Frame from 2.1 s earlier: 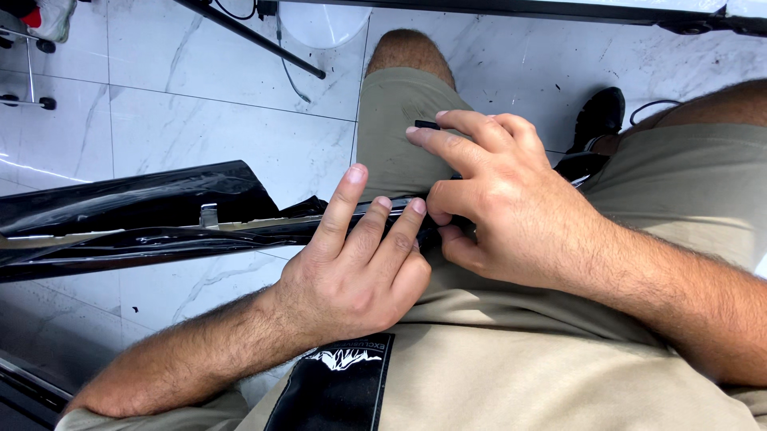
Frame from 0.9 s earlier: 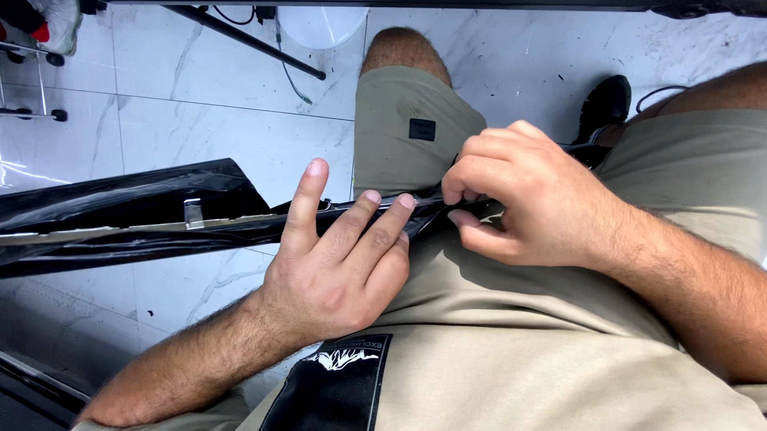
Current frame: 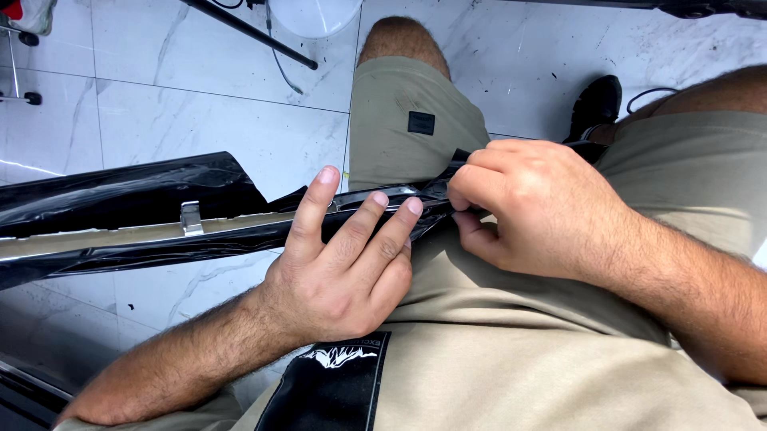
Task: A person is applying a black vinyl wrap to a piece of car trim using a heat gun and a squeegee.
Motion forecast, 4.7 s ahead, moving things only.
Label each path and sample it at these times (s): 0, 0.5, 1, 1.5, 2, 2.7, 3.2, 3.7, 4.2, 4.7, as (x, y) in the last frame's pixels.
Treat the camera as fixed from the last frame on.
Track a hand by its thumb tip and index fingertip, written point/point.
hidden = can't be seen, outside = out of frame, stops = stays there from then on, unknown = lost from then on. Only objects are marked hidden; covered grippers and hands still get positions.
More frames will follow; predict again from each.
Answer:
left hand: (406, 252)/(386, 267) (409, 250)/(386, 264) (418, 236)/(394, 257) (422, 242)/(394, 262) (422, 242)/(392, 266) (419, 242)/(391, 267) (418, 240)/(394, 262) (423, 239)/(399, 257) (424, 239)/(399, 258) (424, 244)/(398, 269)
right hand: (473, 208)/(473, 209) (462, 209)/(467, 211) (464, 218)/(471, 221) (464, 233)/(463, 221) (461, 229)/(465, 223) (463, 223)/(468, 220) (455, 220)/(467, 221) (470, 226)/(467, 209) (460, 218)/(469, 219) (473, 253)/(474, 257)

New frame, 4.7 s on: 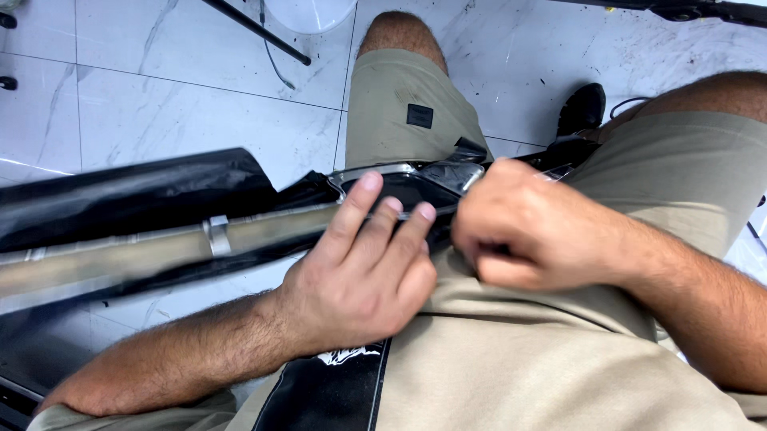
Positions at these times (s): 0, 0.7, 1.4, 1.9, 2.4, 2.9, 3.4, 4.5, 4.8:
long car trim piece wrapped in black vinyl: (405, 188) (394, 179) (368, 135) (361, 174) (474, 190) (475, 160) (463, 96) (452, 55) (459, 58)
left hand: (431, 240)/(403, 264) (423, 247)/(399, 266) (289, 116)/(279, 143) (240, 137)/(234, 142) (435, 176)/(432, 186) (442, 175)/(431, 182) (412, 121)/(399, 135) (404, 130)/(401, 121) (406, 127)/(404, 124)
right hand: (474, 250)/(475, 254) (466, 233)/(459, 225) (463, 142)/(470, 94) (566, 189)/(607, 77) (550, 227)/(560, 148) (490, 118)/(497, 131) (462, 137)/(462, 123) (438, 132)/(441, 125) (440, 130)/(441, 124)

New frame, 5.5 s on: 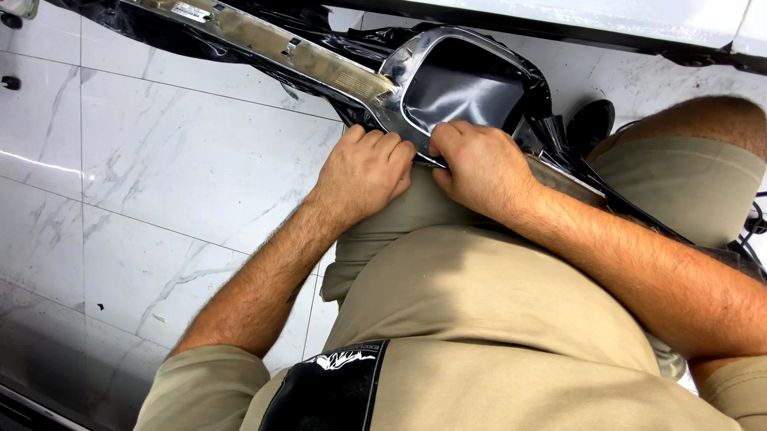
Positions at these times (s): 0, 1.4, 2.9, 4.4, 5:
long car trim piece wrapped in black vinyl: (464, 91) (448, 86) (446, 85) (456, 88) (452, 86)
left hand: (415, 160)/(405, 154) (396, 146)/(390, 155) (386, 138)/(382, 142) (385, 139)/(389, 139) (386, 151)/(381, 147)
right hand: (437, 163)/(441, 154) (421, 154)/(422, 149) (418, 155)/(421, 146) stops

